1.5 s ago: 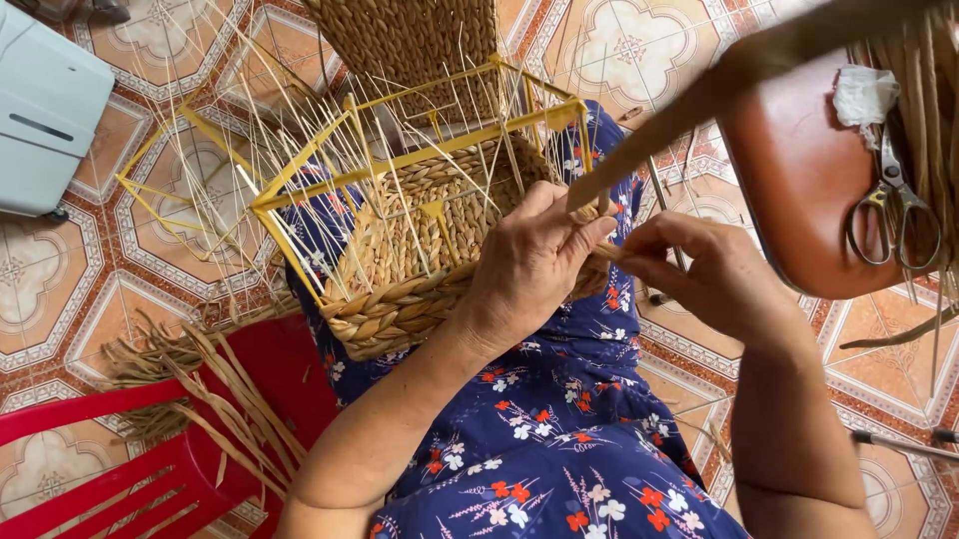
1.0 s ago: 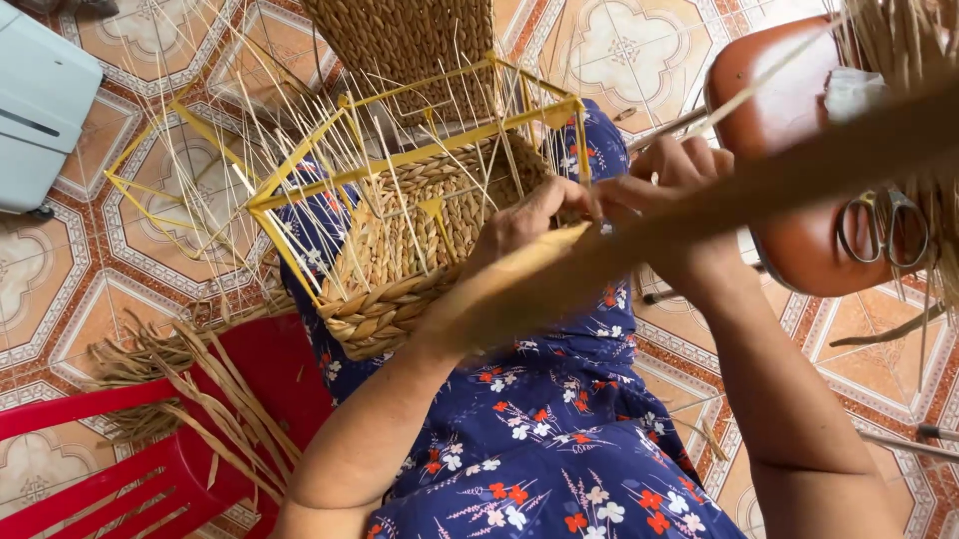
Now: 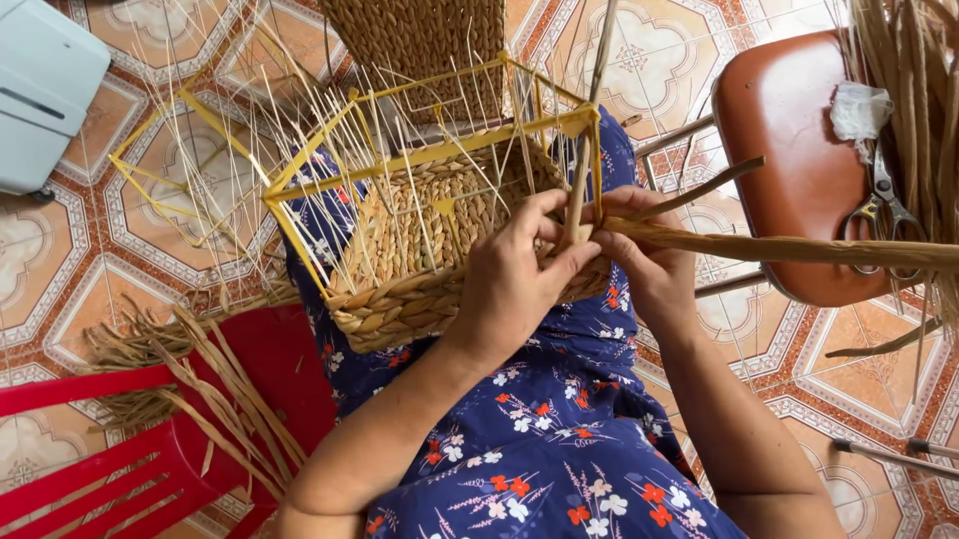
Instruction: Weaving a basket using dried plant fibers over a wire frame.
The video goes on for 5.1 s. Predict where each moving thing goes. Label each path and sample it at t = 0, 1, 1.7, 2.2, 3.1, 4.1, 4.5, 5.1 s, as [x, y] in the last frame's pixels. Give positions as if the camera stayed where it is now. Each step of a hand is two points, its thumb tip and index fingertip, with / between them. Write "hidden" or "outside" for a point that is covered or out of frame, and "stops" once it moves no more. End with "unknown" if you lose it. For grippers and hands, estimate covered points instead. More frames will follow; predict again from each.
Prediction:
partly woven basket on yellow wire frame: [445, 219] [449, 221] [452, 211] [448, 212] [465, 210] [459, 212] stops
long thick dried fiber strand: [779, 250] [425, 187] [526, 97] [426, 235] [327, 255] [635, 121] [508, 230] [337, 377]
left hand: [590, 242]/[567, 200] [531, 300]/[549, 311] [565, 212]/[559, 202] [596, 258]/[598, 238] [535, 285]/[527, 236] [566, 221]/[559, 218] [505, 261]/[480, 238] [499, 261]/[502, 250]
right hand: [602, 234]/[609, 199] [583, 210]/[579, 193] [608, 199]/[601, 190] [581, 208]/[581, 197] [589, 212]/[598, 206] [585, 214]/[579, 214] [550, 243]/[547, 227] [592, 215]/[596, 200]

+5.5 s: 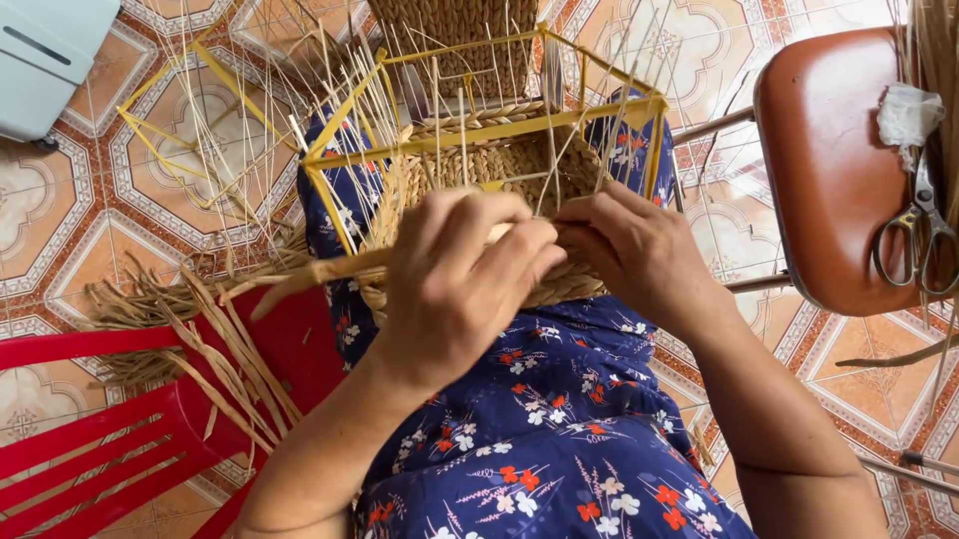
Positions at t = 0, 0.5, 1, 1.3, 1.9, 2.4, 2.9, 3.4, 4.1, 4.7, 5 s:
long thick dried fiber strand: [345, 266] [352, 91] [317, 250] [369, 279] [318, 310] [343, 324] [354, 340] [345, 273] [332, 187] [630, 74] [652, 131]
left hand: [556, 248]/[540, 230] [566, 214]/[565, 207] [518, 244]/[516, 216] [513, 270]/[503, 238] [512, 260]/[512, 233] [540, 216]/[549, 219] [562, 277]/[550, 265] [520, 287]/[510, 232] [509, 290]/[496, 269] [493, 228]/[491, 228] [493, 220]/[485, 221]
right hand: [566, 234]/[568, 217] [592, 211]/[596, 204] [564, 231]/[554, 217] [569, 218]/[578, 212] [540, 248]/[537, 230] [556, 227]/[560, 219] [535, 221]/[536, 217] [545, 219]/[552, 221] [525, 235]/[527, 211] [519, 242]/[514, 229] [520, 238]/[517, 233]

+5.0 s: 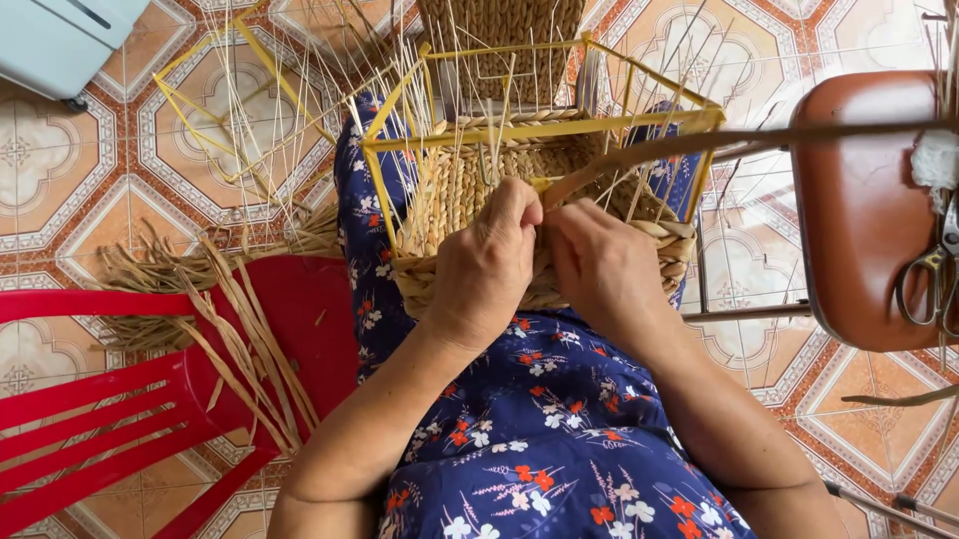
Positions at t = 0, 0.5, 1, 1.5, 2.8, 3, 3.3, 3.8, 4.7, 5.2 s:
long thick dried fiber strand: [704, 141] [503, 216] [513, 214] [485, 224] hidden hidden hidden hidden hidden hidden
left hand: [533, 213]/[528, 212] [483, 230]/[469, 228] [478, 244]/[473, 251] [441, 257]/[446, 245] [441, 240]/[477, 255] [510, 245]/[524, 225] [530, 290]/[524, 282] [441, 269]/[430, 256] [489, 242]/[479, 225] [436, 277]/[423, 258]
right hand: [556, 233]/[554, 228] [545, 238]/[543, 236] [675, 219]/[677, 185] [711, 224]/[708, 212] [519, 263]/[519, 233] [531, 260]/[531, 232] [530, 246]/[525, 235] [530, 241]/[525, 234] [513, 241]/[511, 231] [486, 244]/[473, 236]

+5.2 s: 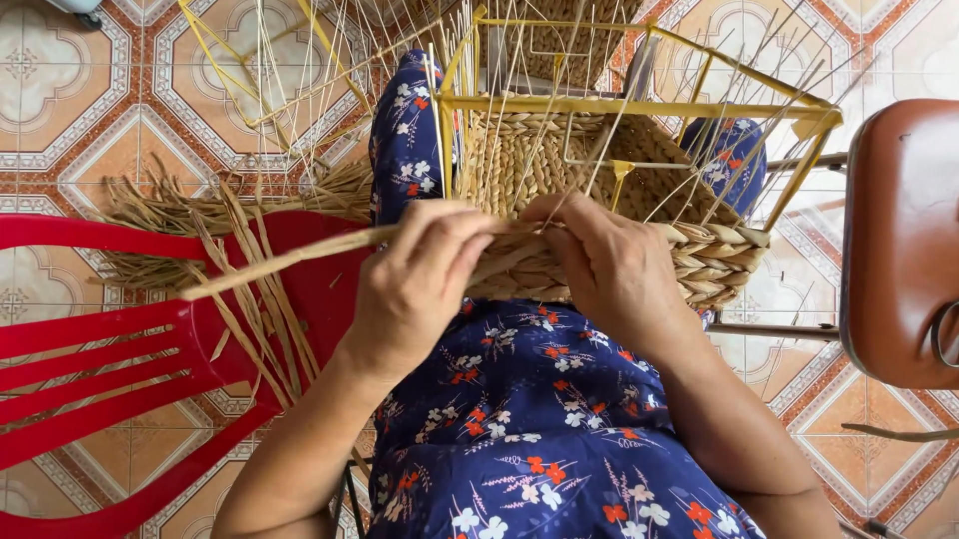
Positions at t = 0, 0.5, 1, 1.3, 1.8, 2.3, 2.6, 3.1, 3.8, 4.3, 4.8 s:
partly woven basket on yellow wire frame: [614, 177] [613, 177] [607, 180] [614, 180] [597, 191] [604, 194] [602, 194] [611, 183] [607, 177] [569, 198] [584, 180]
left hand: [496, 249]/[489, 227] [483, 268]/[502, 224] [503, 244]/[501, 211] [522, 223]/[511, 213] [509, 227]/[505, 218] [469, 238]/[455, 220] [445, 239]/[436, 236] [347, 276]/[350, 266] [356, 276]/[356, 264] [261, 296]/[257, 294] [279, 302]/[273, 305]
right hand: [550, 222]/[539, 212] [604, 207]/[616, 177] [526, 225]/[527, 210] [550, 217]/[547, 212] [542, 212]/[541, 207] [507, 234]/[510, 216] [510, 220]/[516, 210] [606, 253]/[592, 238] [601, 249]/[588, 239] [610, 246]/[609, 241] [611, 246]/[604, 242]

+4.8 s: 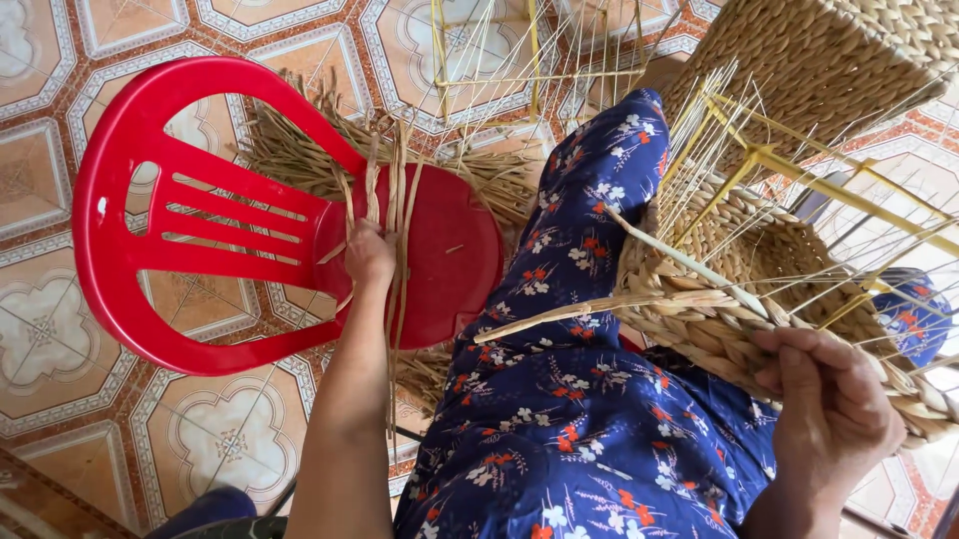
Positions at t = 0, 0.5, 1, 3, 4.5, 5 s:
partly woven basket on yellow wire frame: [787, 277] [794, 272] [820, 291] [817, 298] stops
dried fiber strand with dark tip: [372, 202] [377, 201] [488, 249] [816, 418] [484, 230] [657, 253]
left hand: [390, 235]/[383, 235] [378, 224]/[375, 209] [453, 272]/[483, 284] [763, 428]/[778, 408] [493, 194]/[518, 189] [681, 264]/[692, 229]
right hand: [793, 349]/[789, 342] [800, 347]/[791, 345] [769, 364]/[771, 331] outside unknown

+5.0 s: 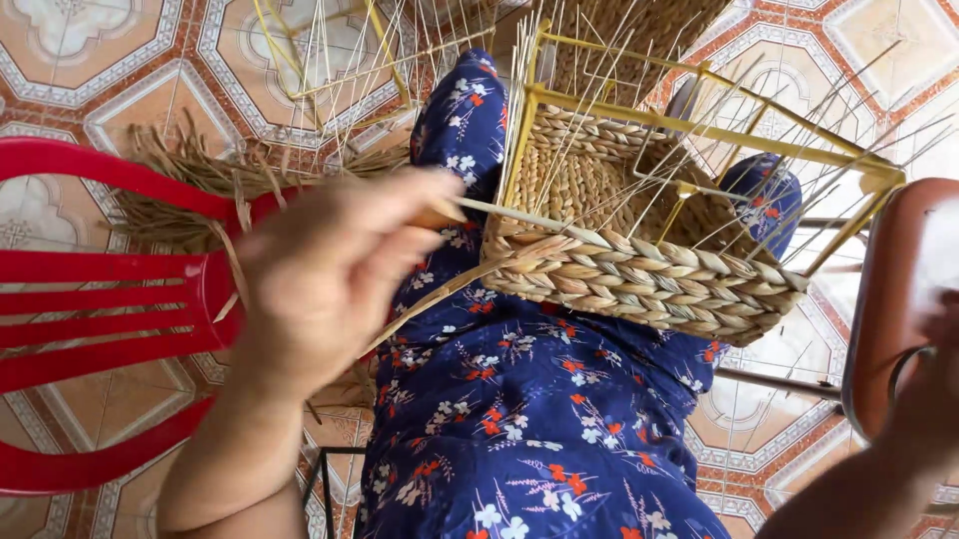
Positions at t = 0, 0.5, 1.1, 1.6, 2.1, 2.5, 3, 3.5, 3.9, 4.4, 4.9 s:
partly woven basket on yellow wire frame: [667, 202] [691, 207] [686, 209] [683, 203] [678, 208] [682, 207] [682, 203] [681, 199] [685, 200] [688, 208] [678, 208]
metal scissors: [914, 374] [931, 358] stops
dried fiber strand with dark tip: [412, 222] [405, 259] [398, 259] [392, 230] [473, 188] [512, 199] [423, 203] [321, 208] [486, 90] [561, 94] [602, 178]
left hand: [440, 225]/[436, 190] [565, 238]/[562, 225] [566, 245]/[556, 236] [508, 260]/[528, 229] [509, 211]/[541, 214] [562, 277]/[555, 267] [508, 246]/[475, 205] [480, 267]/[476, 236] [526, 210]/[501, 170] [515, 199]/[542, 184] [451, 221]/[454, 208]
right hand: [792, 361]/[817, 315] [593, 255]/[605, 246] [590, 284]/[597, 278] [615, 233]/[625, 230] [552, 238]/[558, 226] [564, 225]/[570, 215] [550, 226]/[560, 226] [512, 259]/[513, 224] [538, 224]/[560, 191] [535, 215]/[545, 215] [562, 250]/[550, 215]

